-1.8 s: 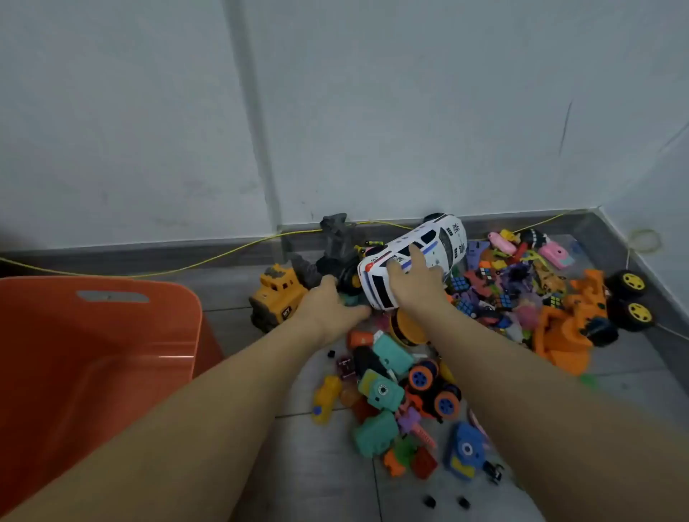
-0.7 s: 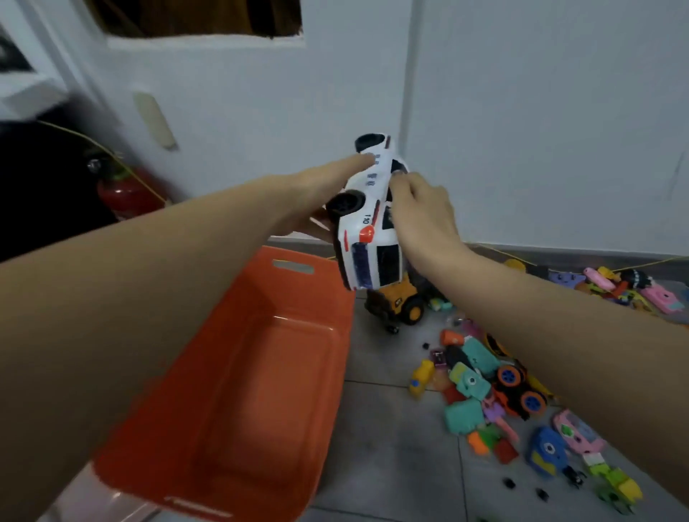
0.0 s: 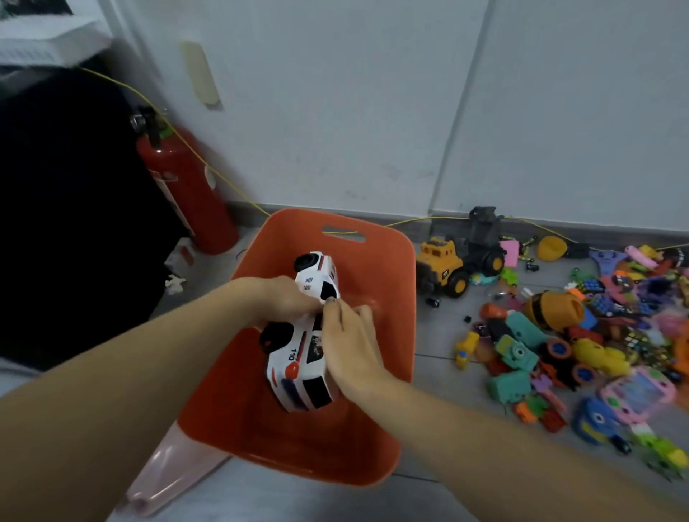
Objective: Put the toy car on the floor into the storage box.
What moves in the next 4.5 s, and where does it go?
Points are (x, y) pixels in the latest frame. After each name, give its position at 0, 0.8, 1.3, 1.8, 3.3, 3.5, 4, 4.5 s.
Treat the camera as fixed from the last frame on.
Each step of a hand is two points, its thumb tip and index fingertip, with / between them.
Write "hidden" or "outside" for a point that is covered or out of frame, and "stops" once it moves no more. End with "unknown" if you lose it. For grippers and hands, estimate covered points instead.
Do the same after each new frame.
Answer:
white toy police car: (305, 334) (283, 333) (289, 334) (287, 355) stops
yellow and grey toy truck: (458, 258) (458, 258) (458, 258) (458, 258) (390, 194) (343, 272) (352, 364) (361, 379)
left hand: (324, 302)/(297, 303) (257, 248)/(247, 263) (265, 252)/(242, 252) (435, 164)/(431, 149) (420, 99)/(403, 159) (359, 197)/(352, 231) (353, 303)/(351, 323) (541, 193)/(537, 208)
right hand: (333, 298)/(318, 323) (307, 313)/(298, 327) (319, 313)/(320, 321) (469, 221)/(457, 209) (436, 141)/(409, 163) (380, 206)/(356, 229) (391, 273)/(388, 293) (540, 227)/(527, 235)

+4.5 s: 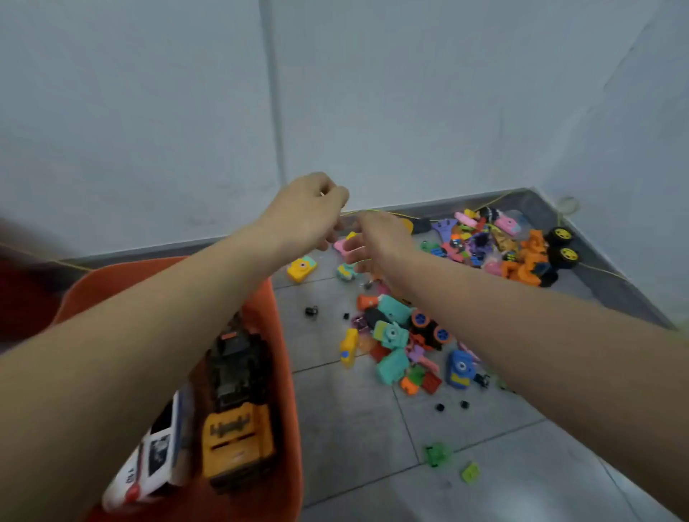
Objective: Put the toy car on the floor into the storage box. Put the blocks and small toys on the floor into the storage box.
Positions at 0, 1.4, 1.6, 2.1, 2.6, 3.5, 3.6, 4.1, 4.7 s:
orange toy excavator: (535, 259) (539, 206) (463, 156) (110, 321) (156, 379) (179, 429) (179, 427) (190, 411) (190, 411)
left hand: (339, 196)/(343, 209) (454, 200)/(429, 212) (375, 133)/(348, 168) (122, 236)/(152, 275) (162, 326)/(175, 348) (206, 358)/(205, 368) (212, 352)/(203, 363) (246, 249)/(225, 250) (412, 343)/(363, 303)
right hand: (358, 223)/(350, 233) (545, 160)/(526, 190) (467, 84)/(448, 134) (85, 363)/(67, 362) (209, 278)/(211, 295) (222, 299)/(214, 348) (220, 294)/(221, 336) (297, 219)/(299, 249) (438, 288)/(448, 283)

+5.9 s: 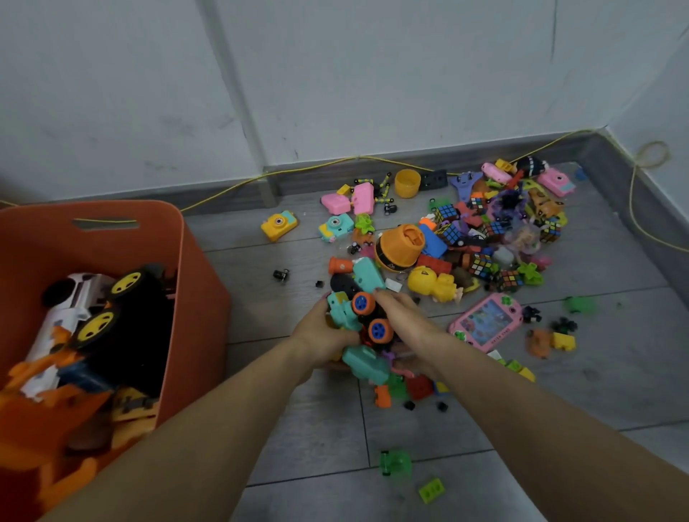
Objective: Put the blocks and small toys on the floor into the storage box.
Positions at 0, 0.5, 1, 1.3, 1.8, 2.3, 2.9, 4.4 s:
bunch of orange-wheeled stunt car and teal toy cameras: (361, 326) (347, 241) (19, 181) (94, 279) stops
orange mixer drum with small toys: (399, 248) (399, 248) (399, 248) (399, 248) (399, 248) (397, 247) (412, 282) (398, 312)
left hand: (360, 345)/(352, 308) (339, 261)/(329, 218) outside outside (336, 288)/(324, 234) (386, 316)/(354, 263) (388, 324)/(371, 266) (382, 294)/(370, 294)
right hand: (375, 285)/(377, 296) (347, 180)/(337, 210) outside (4, 197)/(46, 239) (361, 245)/(383, 215) (371, 230)/(421, 208) (396, 289)/(417, 253) (382, 292)/(422, 304)

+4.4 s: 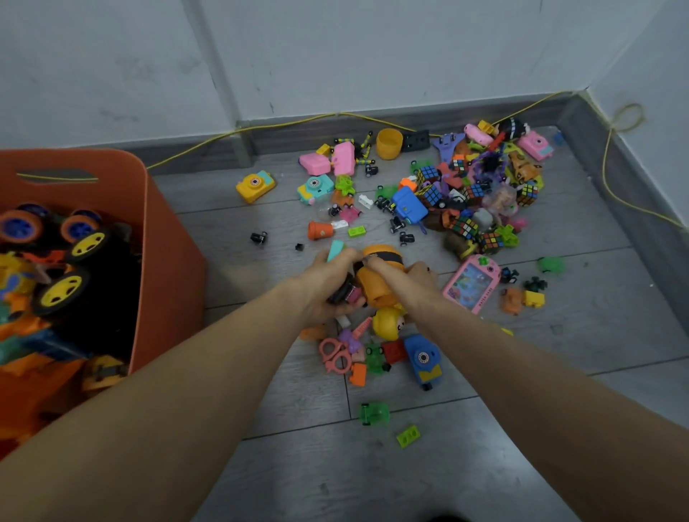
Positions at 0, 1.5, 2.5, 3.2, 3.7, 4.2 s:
orange mixer drum with small toys: (379, 274) (75, 216) stops
pink toy scissors with small purple toy: (342, 349) (342, 349) (366, 340) (365, 340) (352, 337) (347, 365)
left hand: (364, 255)/(352, 256) (203, 182)/(191, 135) (386, 432)/(380, 339) (393, 406)/(390, 324) (376, 361)/(371, 322) (334, 402)/(371, 344)
right hand: (364, 252)/(403, 267) (266, 187)/(309, 189) (392, 368)/(417, 316) (396, 357)/(409, 323) (412, 350)/(418, 321) (415, 364)/(422, 328)

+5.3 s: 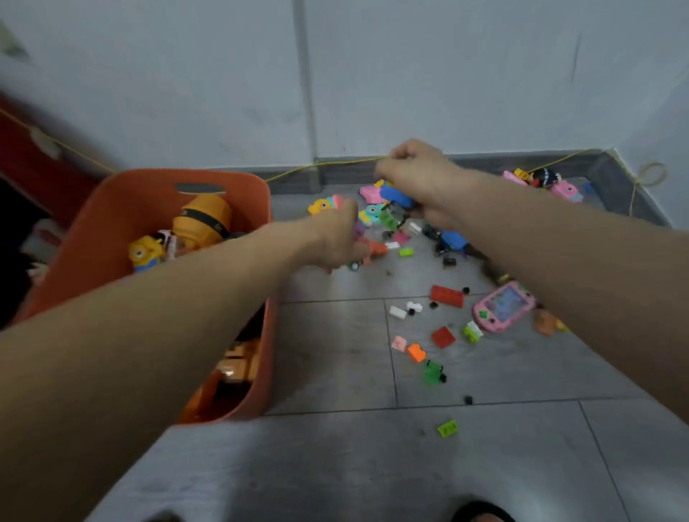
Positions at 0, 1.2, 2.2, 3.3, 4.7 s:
blue toy camera: (396, 196) (182, 255) stops
pink toy scissors with small purple toy: (347, 215) (150, 265) stops
red square block with small pieces: (442, 337) (442, 337) (442, 337) (490, 381) (471, 380)
left hand: (367, 247)/(352, 229) (415, 329)/(412, 274) (441, 383)/(430, 311) (430, 361)/(429, 342) (438, 372)/(423, 358)
right hand: (372, 172)/(379, 166) (437, 283)/(448, 283) (461, 331)/(454, 317) (469, 374)/(474, 361) (459, 363)/(465, 364)

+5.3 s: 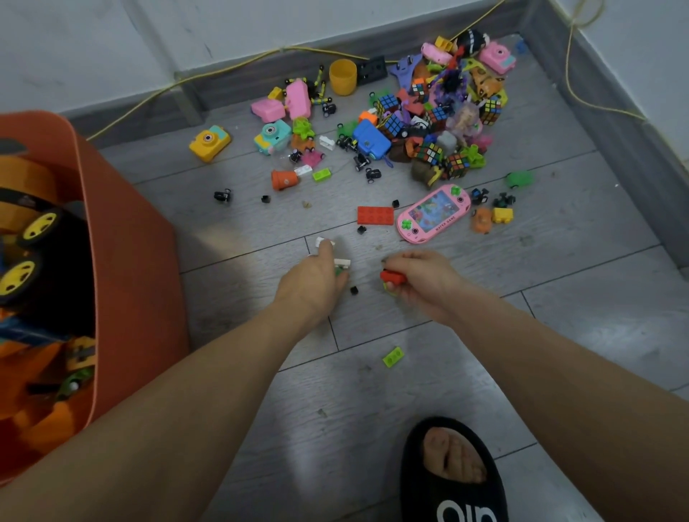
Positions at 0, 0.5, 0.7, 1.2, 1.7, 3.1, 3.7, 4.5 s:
red square block with small pieces: (393, 278) (382, 265) (375, 263) (373, 256) outside hidden hidden hidden
small green toy car with small blocks: (340, 269) (359, 289) hidden hidden hidden hidden hidden hidden
white flat brick: (324, 243) (324, 243) (324, 243) (324, 243) (324, 243) (324, 243) (333, 213) hidden
bunch of small orange, yellow and black toys: (491, 215) (491, 215) (491, 215) (491, 215) (491, 215) (491, 215) (483, 199) (447, 238)
left hand: (347, 267)/(329, 247) (365, 294)/(359, 253) (370, 295)/(359, 262) (362, 275)/(356, 263) outside (395, 354)/(403, 319) (357, 225)/(351, 200) (376, 227)/(373, 210)
right hand: (380, 261)/(385, 260) (371, 252)/(377, 247) (366, 250)/(372, 247) (368, 244)/(373, 241) outside (423, 233)/(419, 202) (475, 195)/(485, 184) (438, 214)/(453, 198)

